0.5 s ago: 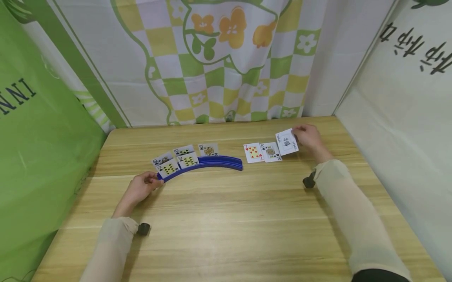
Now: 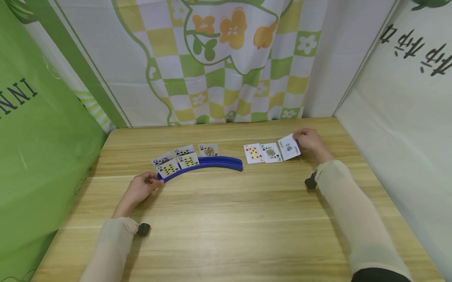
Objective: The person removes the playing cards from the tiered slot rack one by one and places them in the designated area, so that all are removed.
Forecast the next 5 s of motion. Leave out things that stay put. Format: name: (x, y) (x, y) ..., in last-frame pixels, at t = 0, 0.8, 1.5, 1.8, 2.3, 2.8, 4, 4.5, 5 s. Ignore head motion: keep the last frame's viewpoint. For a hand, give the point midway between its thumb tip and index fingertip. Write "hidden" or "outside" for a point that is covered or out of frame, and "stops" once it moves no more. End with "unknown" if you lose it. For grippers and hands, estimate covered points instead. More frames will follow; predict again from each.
right hand: (296, 135) (298, 142) (297, 142) (294, 140) (285, 138) (270, 139) (246, 142) (239, 144) (234, 145)

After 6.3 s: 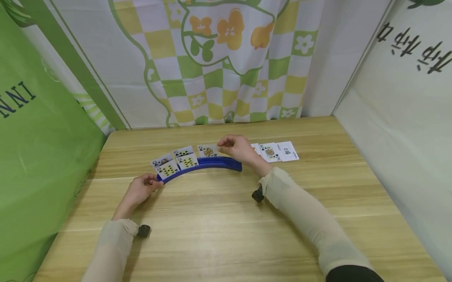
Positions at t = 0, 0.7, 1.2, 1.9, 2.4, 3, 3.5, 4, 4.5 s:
queen of clubs card: (208, 152) (208, 152) (208, 151) (215, 150) (220, 151) (229, 151) (238, 153) (245, 154) (252, 156)
right hand: (221, 147) (219, 147) (219, 147) (224, 141) (229, 142) (237, 142) (246, 142) (254, 143) (260, 145)

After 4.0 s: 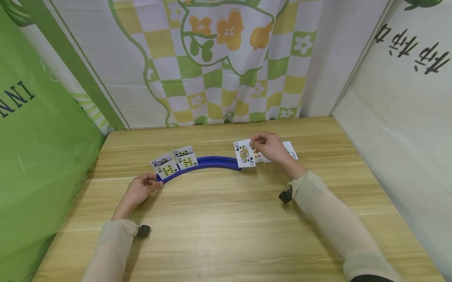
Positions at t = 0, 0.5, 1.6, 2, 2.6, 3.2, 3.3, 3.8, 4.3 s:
queen of clubs card: (244, 154) (252, 155) (257, 169) (258, 172) stops
right hand: (253, 143) (260, 145) (263, 155) (265, 158) (267, 165) (266, 162) (266, 161) (260, 157) (254, 155)

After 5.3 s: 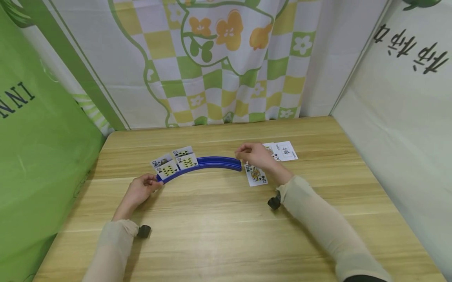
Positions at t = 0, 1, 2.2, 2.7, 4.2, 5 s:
right hand: (238, 154) (224, 155) (212, 155) (207, 155) (198, 156) (199, 154)

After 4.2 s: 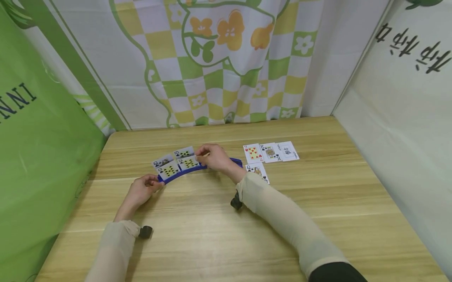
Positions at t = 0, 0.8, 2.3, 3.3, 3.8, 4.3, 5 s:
ten of clubs card: (189, 163) (190, 163) (216, 164) (236, 160) (244, 159) (254, 160) (264, 161)
right hand: (199, 157) (200, 155) (224, 152) (244, 148) (252, 147) (263, 148) (273, 150)

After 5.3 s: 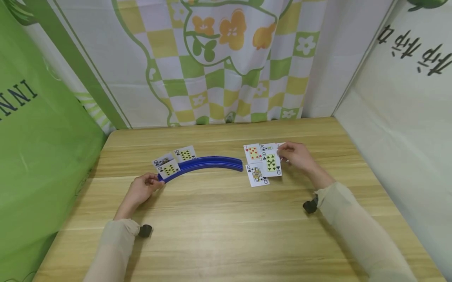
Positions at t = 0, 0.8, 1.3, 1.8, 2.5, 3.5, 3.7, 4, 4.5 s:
ten of clubs card: (271, 163) (278, 170) (278, 173) stops
right hand: (280, 151) (285, 158) (285, 163) (287, 164) (278, 158) (257, 152) (252, 151) (245, 149) (237, 149)

